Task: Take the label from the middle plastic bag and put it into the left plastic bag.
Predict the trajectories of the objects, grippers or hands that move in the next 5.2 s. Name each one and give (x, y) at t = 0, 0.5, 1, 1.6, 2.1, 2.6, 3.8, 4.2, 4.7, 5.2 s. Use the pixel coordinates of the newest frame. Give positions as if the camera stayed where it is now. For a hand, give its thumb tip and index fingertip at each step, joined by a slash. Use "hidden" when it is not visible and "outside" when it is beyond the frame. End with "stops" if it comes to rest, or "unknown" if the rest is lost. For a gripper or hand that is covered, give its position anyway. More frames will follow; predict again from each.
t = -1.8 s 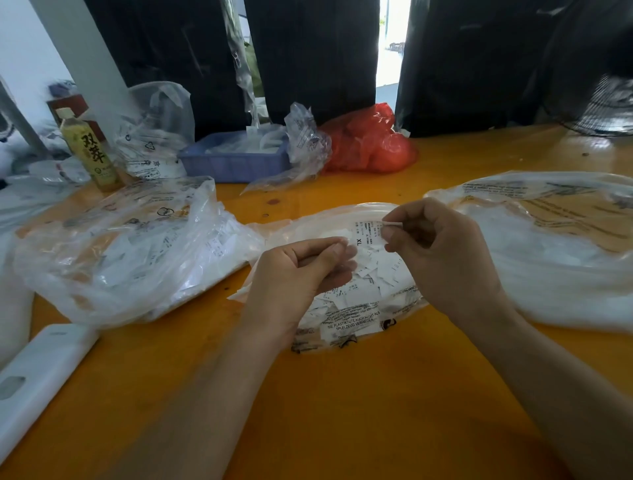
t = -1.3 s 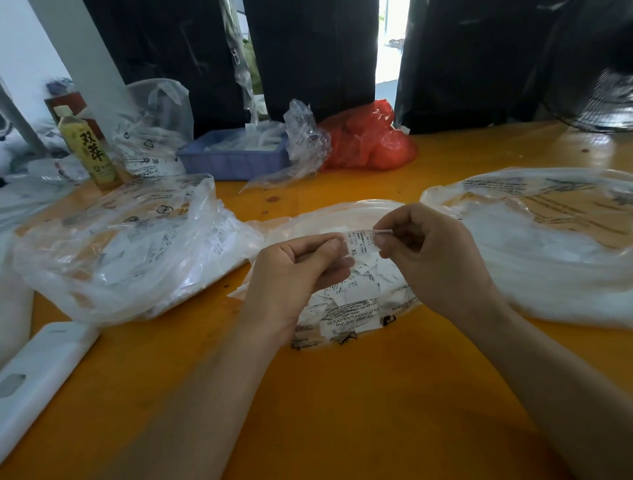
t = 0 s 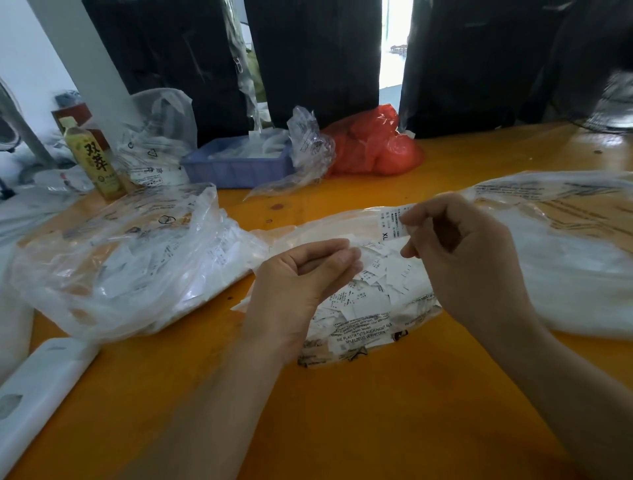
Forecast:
white printed label: (394, 224) (388, 230) (386, 236) (377, 251) (361, 262) (340, 261) hidden hidden hidden hidden
small clear plastic pouch: hidden hidden hidden hidden hidden hidden hidden (376, 241) (358, 266) (342, 260)
left hand: (352, 255)/(350, 242) (353, 250)/(354, 237) (356, 252)/(353, 239) (345, 247)/(345, 240) (353, 250)/(351, 242) (351, 250)/(348, 236) (339, 222)/(350, 223) (370, 232)/(377, 235) (366, 274)/(367, 261) (341, 261)/(339, 254)
right hand: (418, 220)/(407, 217) (392, 233)/(397, 206) (389, 236)/(395, 212) (383, 247)/(382, 224) (373, 246)/(382, 233) (371, 254)/(373, 247) (514, 192)/(504, 194) (386, 213)/(377, 209) (368, 254)/(371, 240) (387, 242)/(376, 237)

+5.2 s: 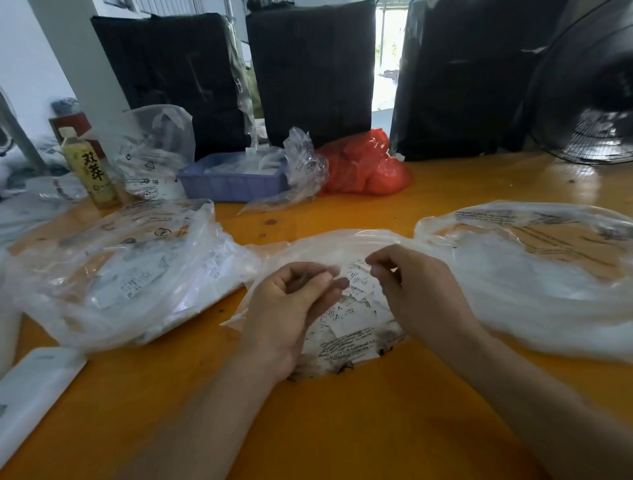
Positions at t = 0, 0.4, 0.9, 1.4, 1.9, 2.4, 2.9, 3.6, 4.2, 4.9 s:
white printed label: hidden hidden (357, 275) (367, 271) (378, 261) (372, 261) (362, 276) (357, 285) (335, 300) (134, 256)
small clear plastic pouch: (331, 277) (320, 279) (329, 276) (334, 278) (342, 279) (347, 282) (339, 287) (334, 295) (333, 301) (134, 256)
left hand: (331, 278)/(329, 271) (316, 264)/(324, 260) (323, 271)/(326, 260) (328, 277)/(330, 266) (336, 278)/(341, 267) (342, 281)/(347, 270) (338, 275)/(344, 278) (338, 275)/(339, 271) (341, 274)/(340, 269) (130, 258)/(144, 237)
right hand: (375, 261)/(364, 255) (358, 282)/(364, 279) (363, 287)/(357, 268) (382, 255)/(388, 224) (385, 251)/(384, 247) (378, 256)/(380, 251) (370, 268)/(372, 265) (364, 278)/(368, 276) (347, 288)/(348, 283) (506, 235)/(508, 252)

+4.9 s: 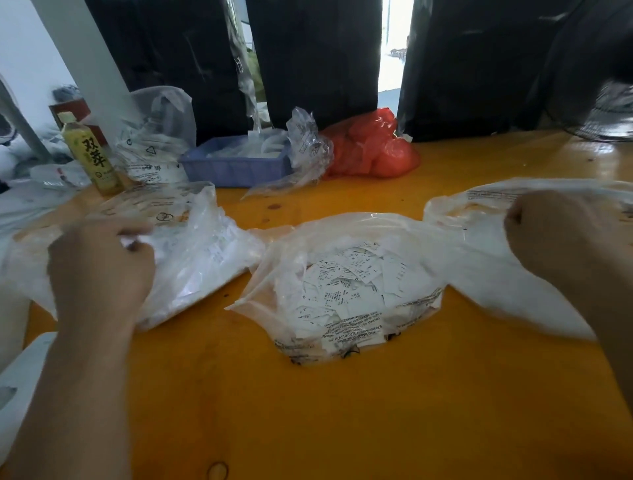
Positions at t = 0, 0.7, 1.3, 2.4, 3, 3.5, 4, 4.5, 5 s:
white printed label: hidden hidden hidden (368, 309) (358, 277) (379, 253) (409, 242) (385, 244) (377, 252)
small clear plastic pouch: hidden (460, 190) (355, 272) (324, 268) (326, 267) (331, 265) (347, 266) (355, 270) (357, 273)
left hand: (132, 243)/(146, 222) (252, 206)/(264, 200) (350, 265)/(354, 253) (321, 259)/(321, 255) (321, 255)/(327, 251) (324, 252)/(330, 252) (344, 262)/(349, 252) (355, 271)/(357, 258) (356, 271)/(358, 261)
right hand: (520, 216)/(522, 232) (470, 203)/(467, 217) (374, 251)/(365, 278) (351, 317)/(350, 296) (380, 257)/(373, 259) (388, 249)/(396, 229) (396, 240)/(383, 232) (385, 242)/(382, 231) (383, 253)/(376, 244)

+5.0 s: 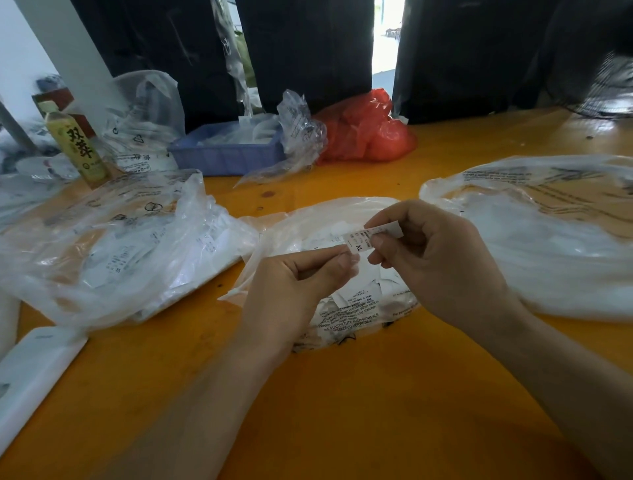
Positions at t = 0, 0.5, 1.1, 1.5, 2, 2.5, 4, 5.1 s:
white printed label: (371, 237) (365, 261) (338, 270) (255, 208) hidden hidden hidden hidden
small clear plastic pouch: (350, 258) (347, 267) (336, 272) (257, 207) hidden hidden hidden hidden
small clear plastic pouch: hidden hidden hidden hidden hidden hidden (346, 256) (324, 255)
left hand: (349, 257)/(352, 246) (345, 258)/(348, 246) (340, 249)/(340, 237) (239, 206)/(250, 183) (121, 259)/(126, 248) (194, 196)/(203, 188) (331, 245)/(344, 241) (320, 254)/(314, 247)
right hand: (376, 238)/(369, 228) (369, 248)/(351, 242) (358, 256)/(358, 251) (400, 203)/(400, 207) (531, 234)/(538, 243) (520, 206)/(528, 226) (356, 242)/(357, 245) (359, 287)/(346, 263)

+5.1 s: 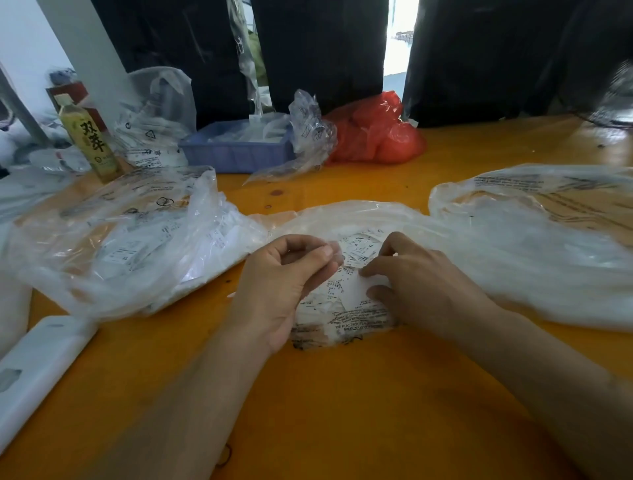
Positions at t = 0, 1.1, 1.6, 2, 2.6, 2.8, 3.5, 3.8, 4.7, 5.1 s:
white printed label: (362, 289) (408, 226) (387, 239) (381, 254) (349, 270) (333, 237) hidden hidden hidden hidden
small clear plastic pouch: (334, 254) (345, 252) (362, 262) (357, 268) (347, 272) (333, 237) hidden hidden hidden hidden
small clear plastic pouch: hidden hidden hidden hidden hidden hidden hidden hidden (478, 166) (373, 258)
left hand: (331, 253)/(324, 246) (341, 245)/(346, 242) (364, 259)/(364, 251) (358, 260)/(359, 254) (350, 251)/(349, 238) (324, 244)/(321, 210) (132, 246)/(151, 242) (133, 228)/(154, 207) (333, 253)/(360, 252) (364, 248)/(369, 243)
right hand: (367, 288)/(354, 264) (404, 222)/(396, 206) (385, 235)/(379, 216) (370, 258)/(363, 214) (367, 257)/(364, 248) (391, 229)/(391, 218) (524, 243)/(539, 250) (518, 236)/(527, 233) (489, 193)/(490, 208) (386, 275)/(398, 293)

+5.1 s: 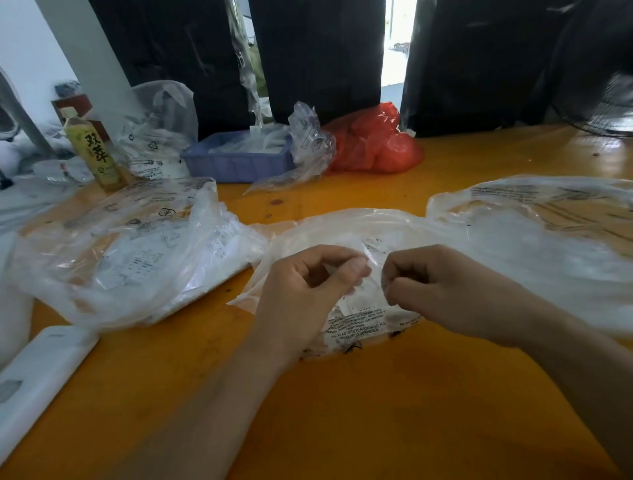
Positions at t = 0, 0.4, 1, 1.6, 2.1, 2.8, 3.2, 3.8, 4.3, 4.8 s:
white printed label: hidden hidden hidden (374, 250) (392, 219) (378, 236) (379, 236) (372, 253) (371, 253) (359, 272)
small clear plastic pouch: (371, 267) (341, 260) (326, 262) (333, 262) (348, 266) (355, 270) (357, 272) (351, 273) (343, 275) (347, 281)
left hand: (361, 258)/(366, 253) (346, 242)/(349, 249) (329, 251)/(331, 245) (332, 253)/(332, 240) (346, 258)/(352, 251) (354, 263)/(360, 255) (360, 269)/(362, 256) (357, 263)/(354, 254) (341, 253)/(343, 251) (352, 263)/(355, 258)
right hand: (384, 284)/(396, 302) (359, 263)/(368, 282) (361, 291)/(372, 291) (390, 238)/(393, 246) (409, 214)/(406, 216) (394, 231)/(395, 227) (395, 229)/(398, 226) (390, 242)/(389, 242) (389, 245)/(389, 245) (378, 253)/(375, 247)

